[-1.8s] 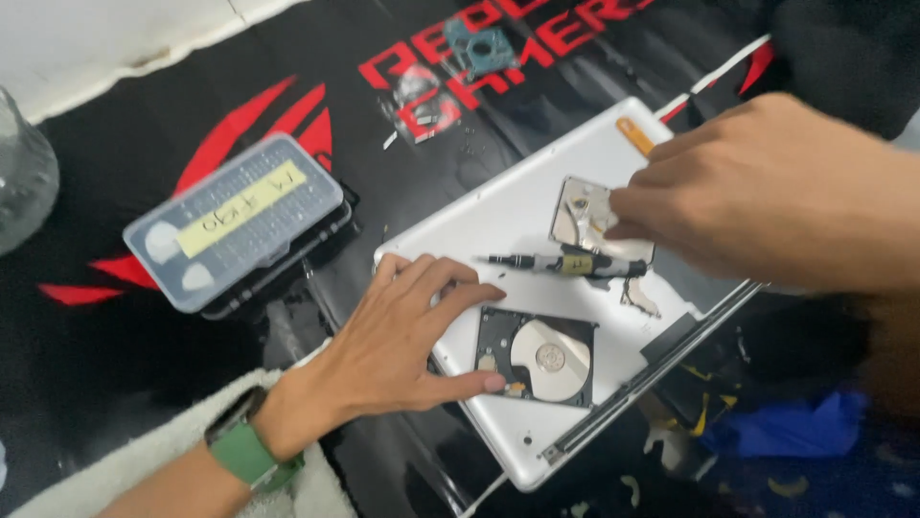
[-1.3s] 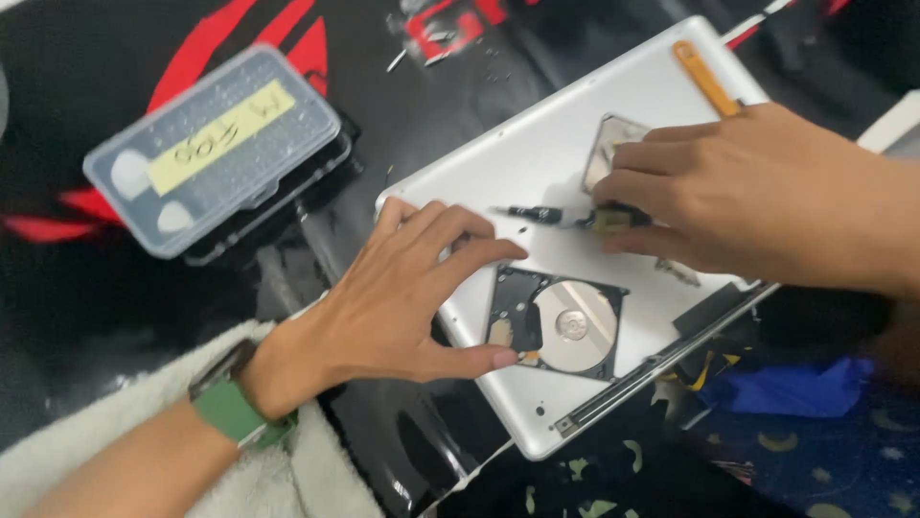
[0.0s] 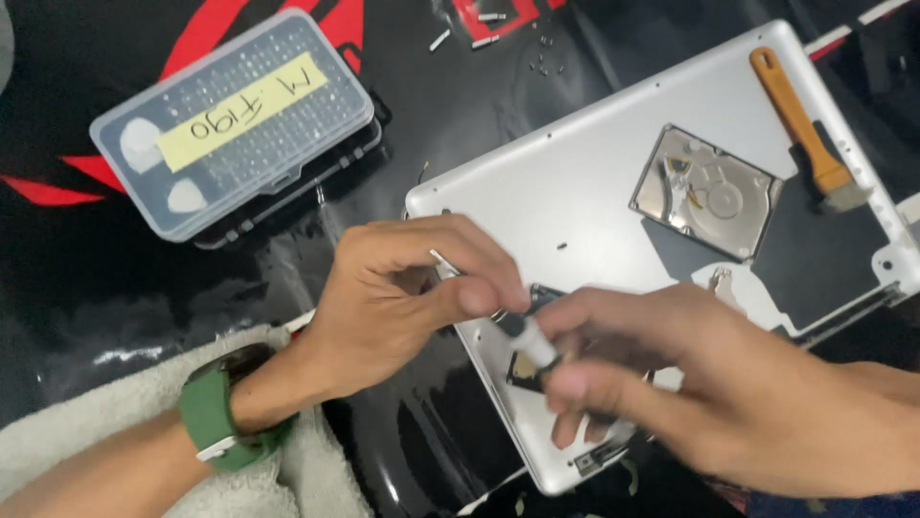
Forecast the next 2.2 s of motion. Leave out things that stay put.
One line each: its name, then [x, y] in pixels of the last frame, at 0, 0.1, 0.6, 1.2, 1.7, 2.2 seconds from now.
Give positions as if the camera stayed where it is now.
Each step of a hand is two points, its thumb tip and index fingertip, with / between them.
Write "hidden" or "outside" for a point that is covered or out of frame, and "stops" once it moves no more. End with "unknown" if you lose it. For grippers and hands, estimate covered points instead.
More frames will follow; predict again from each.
precision screwdriver with yellow label: [536, 348] [507, 332] [385, 243] [413, 253] stops
left hand: [500, 298]/[515, 300] [465, 268]/[494, 285] [445, 172]/[480, 237] [446, 192]/[471, 255] stops
right hand: [546, 384]/[532, 385] [548, 395]/[508, 353] [593, 22]/[569, 4] [569, 21]/[540, 9] [561, 14]/outside [572, 18]/outside

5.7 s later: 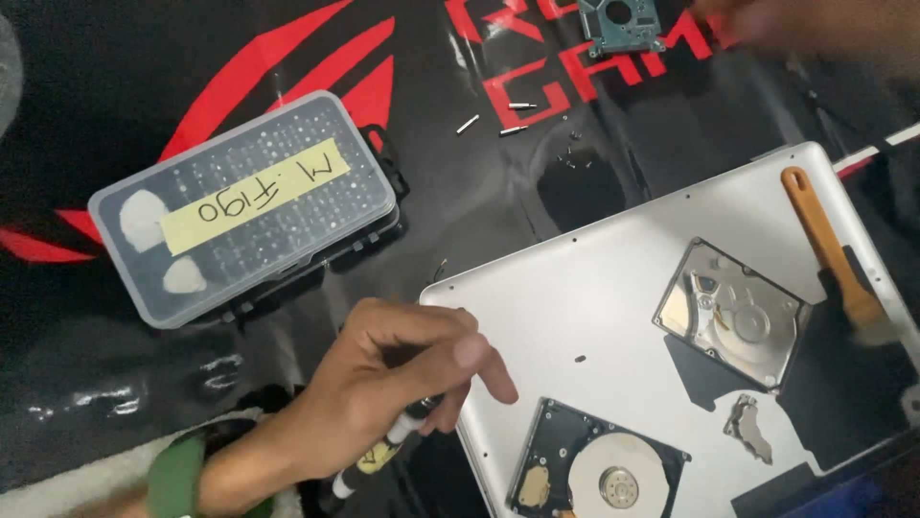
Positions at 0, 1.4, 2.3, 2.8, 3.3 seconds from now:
precision screwdriver with yellow label: [395, 435] [426, 416] [430, 411] stops
left hand: [476, 345]/[507, 390] [495, 348]/[523, 395] stops
right hand: [834, 117]/[786, 83] [613, 144]/[582, 132] [613, 147]/[588, 131] [620, 145]/[592, 128] [600, 159]/[591, 139]

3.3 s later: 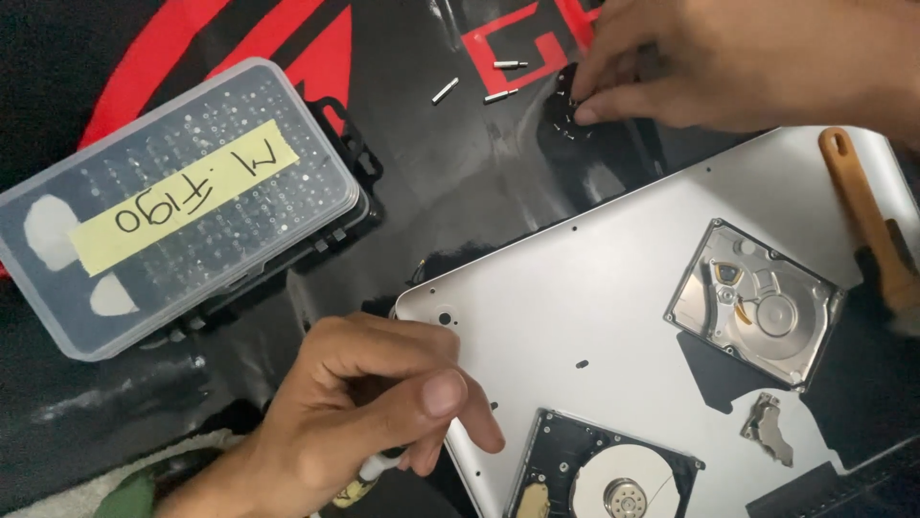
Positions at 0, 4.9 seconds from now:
left hand: [454, 382]/[494, 430] outside/[517, 510]
right hand: [590, 122]/[580, 96] [548, 488]/[578, 502]

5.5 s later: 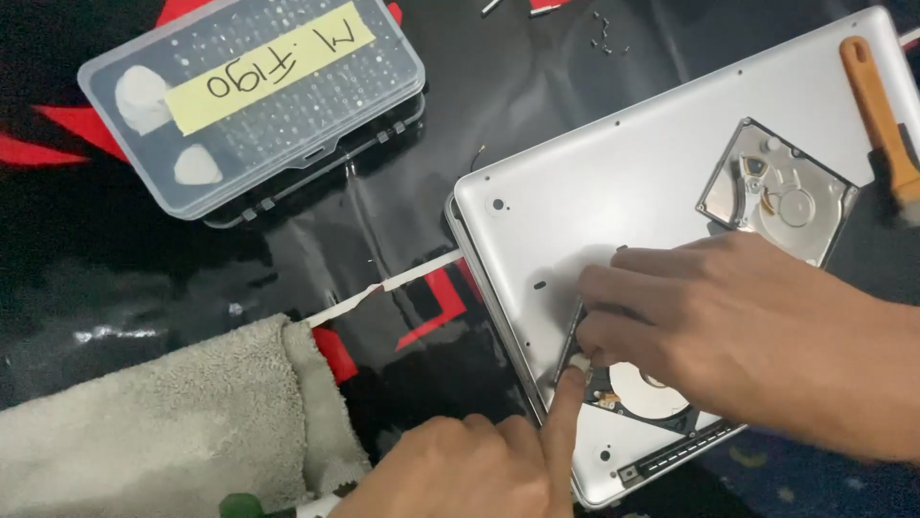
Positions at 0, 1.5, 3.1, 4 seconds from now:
precision screwdriver with yellow label: [316, 508] hidden [796, 351] [709, 354]
left hand: [534, 457]/[576, 378] [544, 458]/[569, 372] [669, 410]/[686, 375] [638, 385]/[645, 347]
right hand: [654, 334]/[624, 345] [595, 351]/[627, 355] [812, 389]/[772, 303] [717, 375]/[701, 305]

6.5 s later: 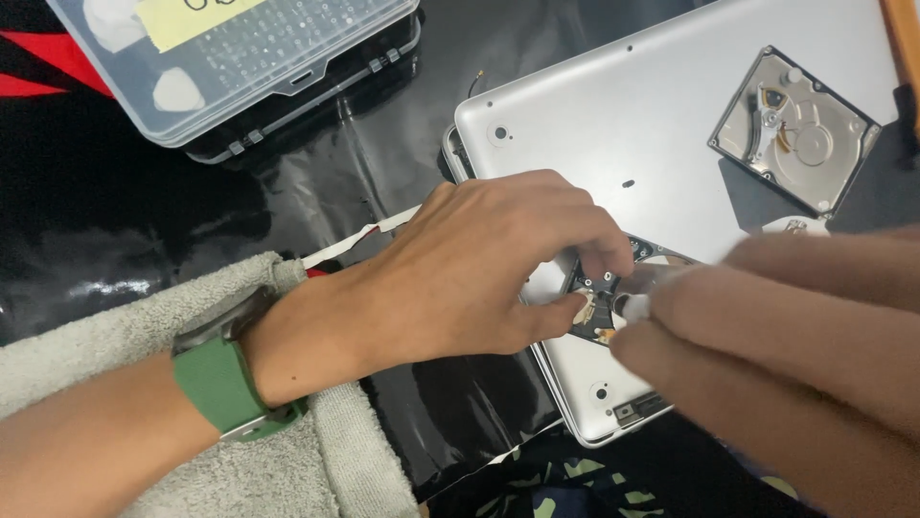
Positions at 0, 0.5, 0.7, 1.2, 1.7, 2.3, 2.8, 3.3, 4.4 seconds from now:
precision screwdriver with yellow label: hidden hidden hidden hidden hidden hidden [706, 305] hidden [668, 304]
left hand: [574, 298]/[617, 282] [571, 297]/[599, 276] [578, 299]/[616, 278] [589, 313]/[627, 285] [609, 317]/[630, 282] [582, 311]/[603, 287] [598, 307]/[627, 272] [585, 304]/[626, 278] [580, 285]/[629, 275]

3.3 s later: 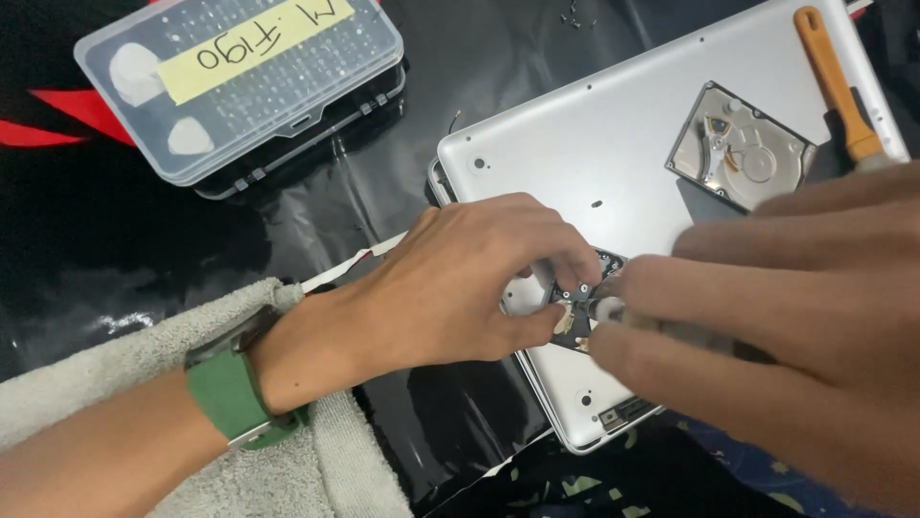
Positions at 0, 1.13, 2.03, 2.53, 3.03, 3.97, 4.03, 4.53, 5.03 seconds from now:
precision screwdriver with yellow label: hidden [631, 310] hidden hidden [722, 309] [767, 331] [777, 339] [711, 310] [609, 358]
left hand: [553, 312]/[587, 287] [547, 294]/[589, 284] [524, 298]/[569, 277] [533, 311]/[565, 279] [568, 310]/[591, 284] [640, 370]/[625, 329] [646, 373]/[622, 330] [655, 324]/[661, 271] [615, 354]/[592, 340]

